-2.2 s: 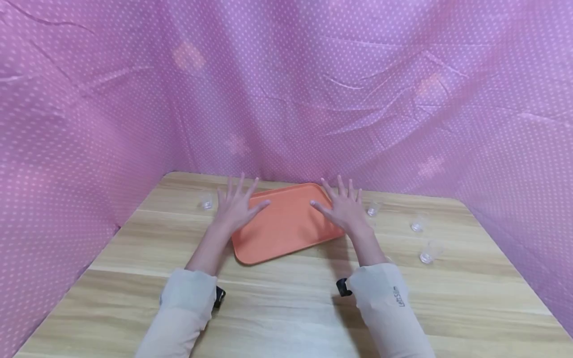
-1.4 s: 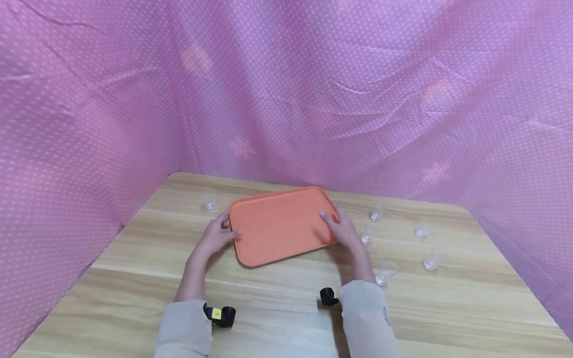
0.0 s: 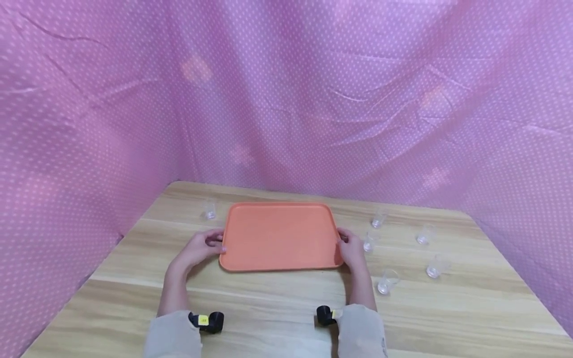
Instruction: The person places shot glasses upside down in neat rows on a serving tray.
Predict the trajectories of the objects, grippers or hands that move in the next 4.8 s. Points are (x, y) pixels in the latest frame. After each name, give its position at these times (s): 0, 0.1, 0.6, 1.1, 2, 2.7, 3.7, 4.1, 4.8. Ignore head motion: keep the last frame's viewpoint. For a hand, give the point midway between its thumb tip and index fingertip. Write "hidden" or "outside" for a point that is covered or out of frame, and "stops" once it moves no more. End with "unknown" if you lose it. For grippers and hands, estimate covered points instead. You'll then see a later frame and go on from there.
left hand: (222, 238) (222, 239) (221, 231) (219, 231) (221, 230) (222, 231) (223, 231) (206, 213) (208, 214)

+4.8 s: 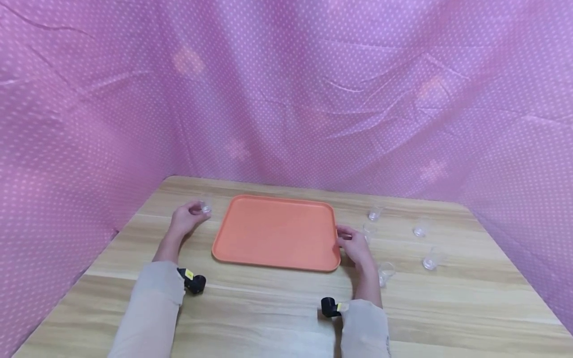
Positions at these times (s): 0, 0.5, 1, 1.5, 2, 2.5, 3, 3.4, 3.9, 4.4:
clear shot glass: (205, 206) (205, 206) (208, 200) (226, 197) (232, 202) (234, 204) (231, 210) (234, 215) stops
left hand: (203, 209) (203, 209) (207, 202) (221, 203) (225, 207) (226, 203) (229, 201) (232, 209) stops

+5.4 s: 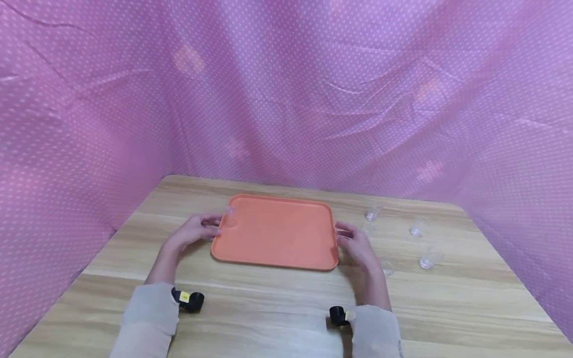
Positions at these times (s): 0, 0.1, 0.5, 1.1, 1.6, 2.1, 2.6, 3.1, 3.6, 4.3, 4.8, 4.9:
clear shot glass: (386, 271) (386, 271) (386, 271) (386, 271) (386, 271) (381, 273) (381, 273) (380, 273) (379, 273) (353, 249) (327, 225) (320, 222)
right hand: (333, 230) (335, 224) (369, 209) (387, 255) (384, 268) (377, 274) (374, 276) (372, 278) (371, 276) (347, 252) (319, 230) (312, 226)

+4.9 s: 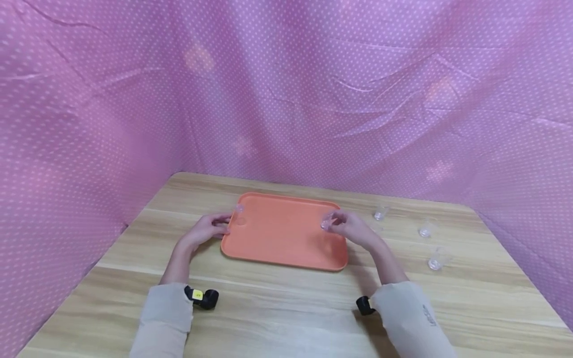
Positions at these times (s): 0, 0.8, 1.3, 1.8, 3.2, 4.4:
clear shot glass: (328, 221) (289, 208) (278, 210) (267, 208) (255, 216) (253, 214)
right hand: (320, 225) (282, 212) (272, 211) (268, 207) (247, 206) (277, 186)

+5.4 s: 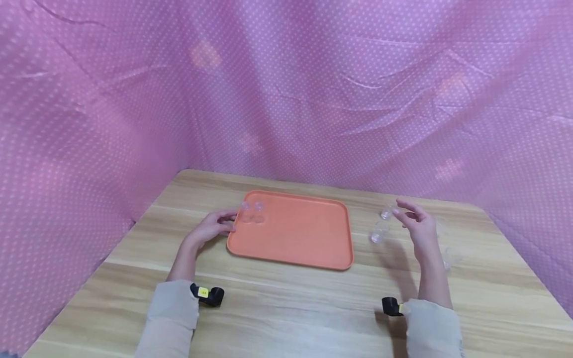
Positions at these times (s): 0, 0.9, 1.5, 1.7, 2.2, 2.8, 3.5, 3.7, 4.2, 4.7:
clear shot glass: (378, 234) (378, 234) (378, 234) (378, 235) (378, 235) (378, 235) (374, 226) (370, 223) (350, 215) (324, 204)
right hand: (391, 205) (383, 228) (376, 232) (375, 235) (373, 236) (373, 237) (367, 230) (362, 228) (343, 219) (318, 208)

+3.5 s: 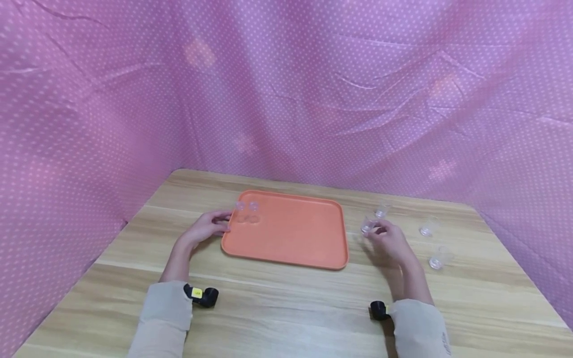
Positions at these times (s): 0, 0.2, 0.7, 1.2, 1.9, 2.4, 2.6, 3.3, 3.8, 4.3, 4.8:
clear shot glass: (368, 226) (364, 223) (344, 215) (319, 204) (291, 199) (283, 202) (277, 205) (267, 213) stops
right hand: (362, 230) (356, 227) (337, 219) (313, 208) (293, 205) (282, 194) (274, 197) (261, 204) (260, 206) (266, 200) (309, 187)

